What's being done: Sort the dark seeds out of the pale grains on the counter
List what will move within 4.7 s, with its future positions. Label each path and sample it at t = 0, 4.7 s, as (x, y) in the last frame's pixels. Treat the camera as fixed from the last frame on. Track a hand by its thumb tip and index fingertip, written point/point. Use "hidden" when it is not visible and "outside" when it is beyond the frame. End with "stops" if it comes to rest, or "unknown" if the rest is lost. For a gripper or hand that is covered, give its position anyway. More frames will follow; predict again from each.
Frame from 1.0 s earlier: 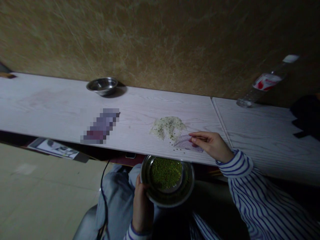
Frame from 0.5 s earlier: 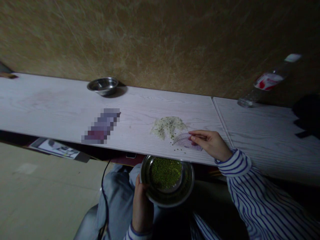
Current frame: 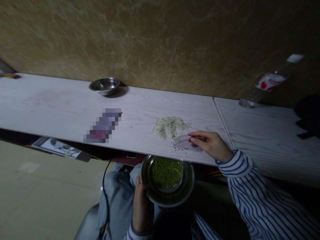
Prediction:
clear plastic set square: (187, 143) (188, 136)
right hand: (186, 138)/(185, 136) (185, 132)/(184, 129)

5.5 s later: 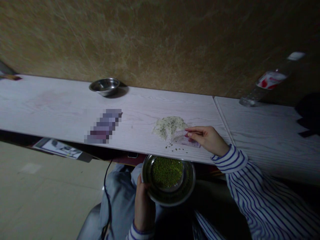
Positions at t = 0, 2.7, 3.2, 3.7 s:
clear plastic set square: (185, 139) (189, 135) (190, 139) (192, 134)
right hand: (184, 136)/(181, 133) (189, 132)/(187, 129) (190, 136)/(188, 133) (191, 130)/(190, 127)

